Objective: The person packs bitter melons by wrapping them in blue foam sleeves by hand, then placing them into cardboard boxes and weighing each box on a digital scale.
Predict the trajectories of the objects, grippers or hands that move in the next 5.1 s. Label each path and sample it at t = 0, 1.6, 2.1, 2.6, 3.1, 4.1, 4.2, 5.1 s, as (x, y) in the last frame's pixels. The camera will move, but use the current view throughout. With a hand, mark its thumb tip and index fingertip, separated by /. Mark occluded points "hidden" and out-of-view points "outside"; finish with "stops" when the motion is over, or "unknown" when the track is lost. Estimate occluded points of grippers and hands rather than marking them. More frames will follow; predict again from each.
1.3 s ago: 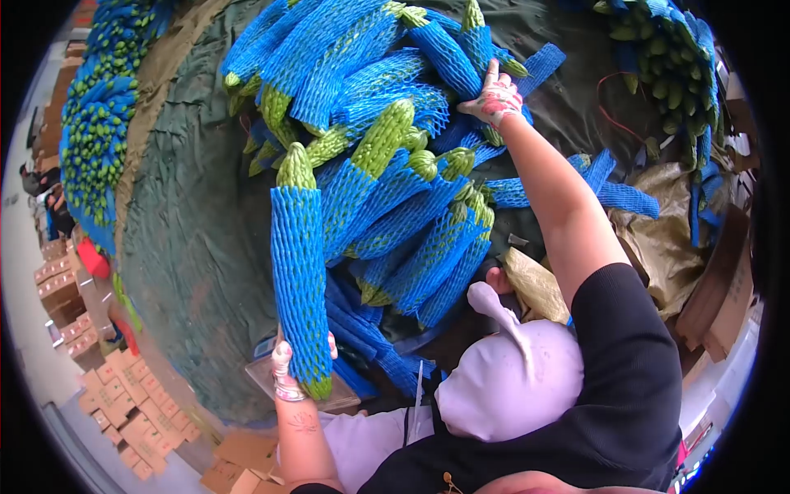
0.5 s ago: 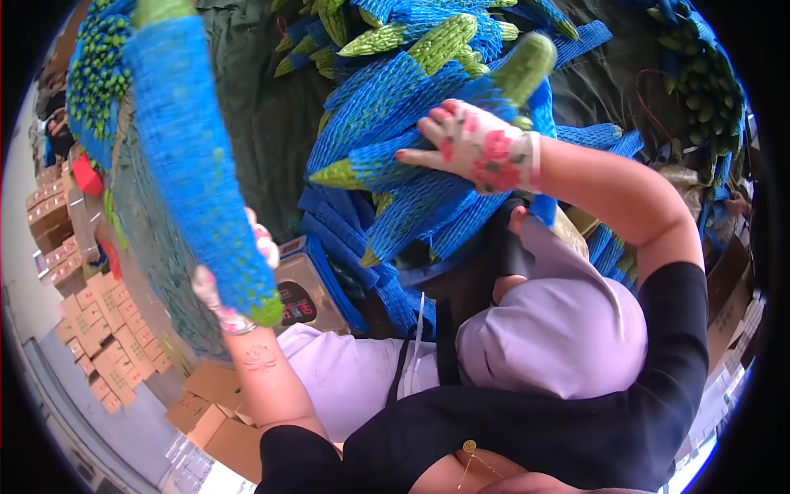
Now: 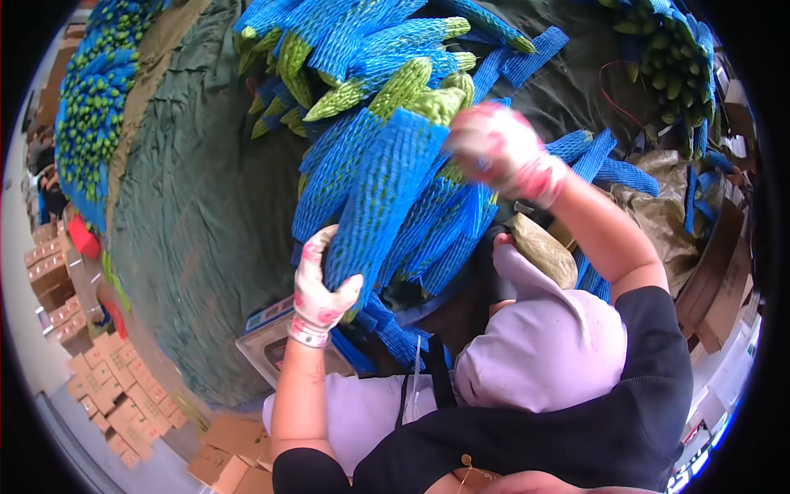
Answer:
bitter melon in blue foam sleeve: (383, 198) (360, 173) stops
bitter melon in blue foam sleeve: (488, 21) (512, 104) (563, 74) (399, 75) (424, 199) (455, 274) stops
bitter melon in blue foam sleeve: (565, 148) (565, 148) (565, 148) (565, 148) (565, 148) (565, 148) (561, 149) (541, 151)
blue foam sleeve: hidden hidden hidden hidden hidden (594, 250) (546, 260) (382, 315)
left hand: (363, 278)/(331, 229) (471, 50)/(487, 33) (553, 47)/(548, 28) (398, 114)/(386, 59) (397, 245)/(386, 193) (437, 269)/(412, 211) (488, 316)/(468, 243) (382, 329)/(386, 316)
right hand: (464, 160)/(453, 147) (526, 174)/(539, 118) (495, 147)/(490, 140) (510, 139)/(503, 125) (471, 188)/(463, 167) (577, 286)/(596, 248) (531, 320)/(550, 269) (531, 185)/(530, 156)

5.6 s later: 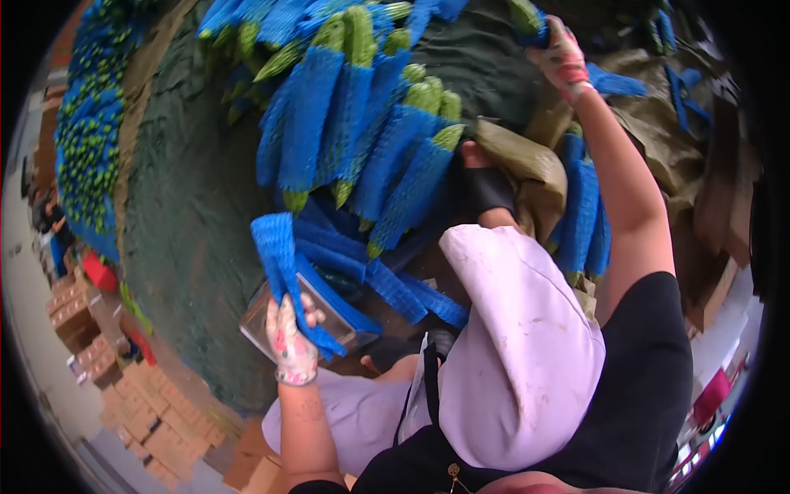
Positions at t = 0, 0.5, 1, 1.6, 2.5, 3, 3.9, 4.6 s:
bitter melon in blue foam sleeve: (528, 22) (605, 219) (601, 194) stops
blue foam sleeve: (286, 282) (294, 289) (381, 233) hidden hidden hidden hidden hidden
blue foam sleeve: (544, 59) (544, 59) (544, 59) (544, 59) (544, 59) (544, 59) (533, 56) (369, 169)
pair of blue foam sleeves: (616, 83) (616, 83) (616, 83) (616, 83) (589, 79) (557, 69) (406, 162) (361, 192)
left hand: (285, 296)/(291, 284) (294, 301)/(297, 287) (372, 264)/(365, 239) (396, 297)/(390, 271) (393, 273)/(393, 250) (498, 177)/(484, 144) (421, 172)/(407, 162) (397, 210)/(404, 200)
right hand: (533, 49)/(540, 23) (597, 265)/(587, 253) (558, 215)/(542, 196) (485, 192)/(467, 177) (585, 76)/(584, 78) (576, 115)/(574, 105) (509, 83)/(522, 58) (459, 234)/(442, 222)

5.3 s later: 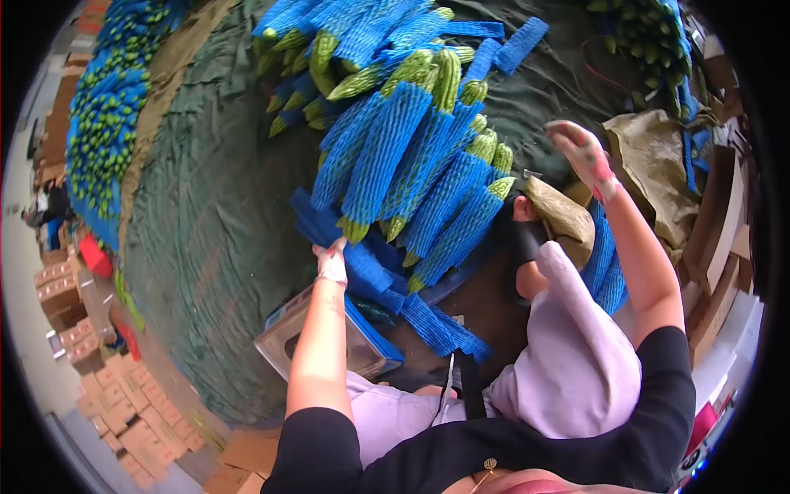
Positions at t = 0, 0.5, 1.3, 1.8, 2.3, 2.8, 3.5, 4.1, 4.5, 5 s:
bunch of blue foam sleeves: (506, 47) (499, 36) (540, 48) (496, 39) (566, 72) (531, 68) (565, 67) outside outside (589, 47)
blue foam sleeve: hidden hidden hidden (694, 147) (694, 147) (694, 147) (694, 147) (694, 147) (645, 95) (625, 37)
blue foam sleeve: hidden hidden hidden hidden hidden hidden hidden (613, 139) (654, 62) (639, 48)
tan woven sack: (652, 173) (652, 173) (652, 173) (652, 173) (652, 173) (661, 154) (636, 129) (585, 95) (646, 79) (646, 79)
left hand: (340, 239)/(332, 243) (307, 240)/(288, 232) (371, 128)/(361, 112) (534, 64)/(509, 51) (585, 103)/(570, 91) (553, 84)/(533, 71) (570, 75)/(569, 84) outside outside (606, 62)/(603, 71)
right hand: (553, 139)/(545, 130) (501, 56)/(480, 42) (549, 77)/(535, 72) (538, 110)/(528, 92) (591, 69)/(585, 53) (657, 151)/(656, 149) (587, 115)/(578, 103) (638, 152)/(642, 140) (650, 131)/(645, 131) (638, 76)/(633, 75)

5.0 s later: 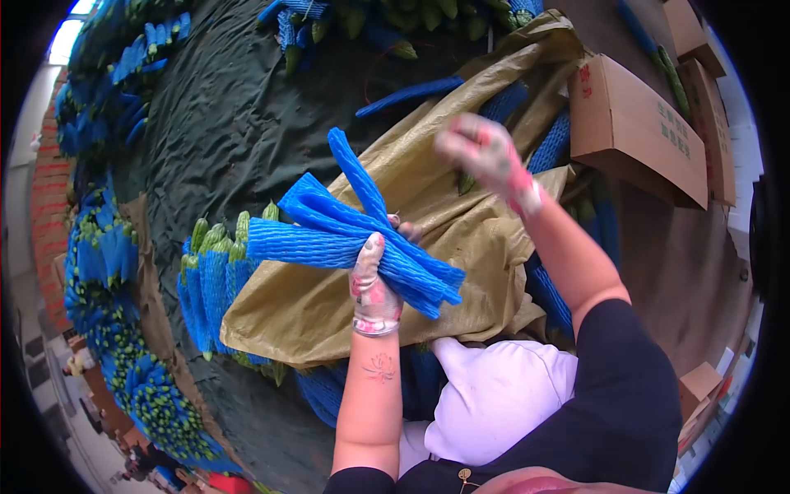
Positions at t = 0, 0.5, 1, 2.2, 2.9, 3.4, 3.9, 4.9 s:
bunch of blue foam sleeves: (352, 247) (352, 254) (362, 260) (348, 285) (362, 281) (358, 291) (351, 277) (283, 300)
blue foam sleeve: (364, 185) (357, 209) (388, 226) (372, 258) (388, 249) (382, 262) (374, 247) hidden
blue foam sleeve: (410, 95) (377, 92) (365, 232) (352, 267) (368, 260) (362, 271) (356, 261) hidden
bitter melon in blue foam sleeve: (551, 143) (551, 143) (556, 136) (545, 14) hidden hidden outside outside
bitter melon in blue foam sleeve: (496, 114) (496, 114) (496, 114) (496, 114) (488, 124) (562, 138) outside outside
left hand: (380, 240)/(395, 220) (389, 264)/(378, 227) (380, 266)/(388, 241) (366, 296)/(370, 273) (386, 293)/(386, 270) (375, 303)/(380, 277) (373, 290)/(365, 267) (310, 308)/(270, 295)
right hand: (438, 149)/(434, 148) (418, 109)/(414, 100) (538, 143)/(574, 135) (539, 30)/(552, 16) (456, 157)/(502, 137) (555, 167)/(542, 152) (550, 21)/(549, 12) outside

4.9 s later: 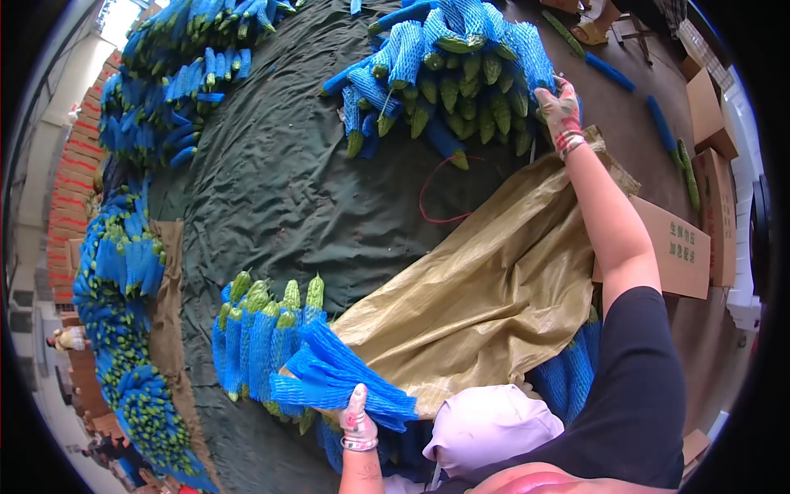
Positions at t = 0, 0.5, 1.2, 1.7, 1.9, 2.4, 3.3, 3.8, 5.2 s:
bunch of blue foam sleeves: (339, 377) (330, 383) (291, 414) (305, 438) (309, 434) (295, 475) outside outside (387, 475)
tan woven sack: (494, 290) (494, 290) (494, 290) (494, 290) (494, 290) (451, 332) (697, 251) (696, 407) hidden
cardboard box with green print: (667, 249) (667, 249) (652, 259) (655, 265) (672, 229) (717, 222) stops
left hand: (364, 387)/(325, 369) (354, 391)/(338, 374) (302, 423)/(303, 398) (318, 448)/(313, 423) (326, 447)/(315, 420) (312, 487)/(299, 459) outside outside (442, 484)/(432, 484)
right hand: (533, 83)/(548, 73) (530, 95)/(534, 79) (647, 267)/(661, 264) (670, 281)/(667, 276) (682, 265)/(697, 245) (561, 289)/(547, 278) unknown

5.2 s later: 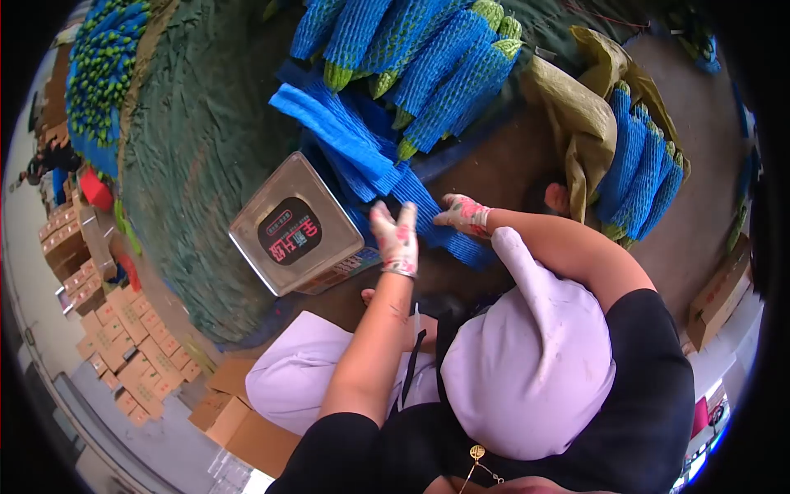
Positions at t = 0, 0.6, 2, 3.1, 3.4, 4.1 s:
bitter melon in blue foam sleeve: (642, 183) (642, 183) (642, 183) (645, 198) (646, 200) (675, 220)
blue foam sleeve: (417, 198) (361, 149) hidden hidden hidden hidden
blue foam sleeve: (462, 245) (443, 235) hidden hidden hidden hidden
bunch of sleeved bitter melons: (639, 167) (639, 167) (639, 175) (640, 179) (639, 180) (662, 183)
left hand: (401, 202)/(381, 201) (354, 164)/(317, 159) (637, 154)/(616, 137) (629, 133)/(619, 143) (634, 144)/(618, 148) (660, 165)/(632, 146)
right hand: (432, 226)/(440, 213) (494, 260)/(467, 249) (660, 208)/(670, 211) (670, 197)/(656, 189) (670, 196)/(652, 189) (695, 203)/(673, 189)

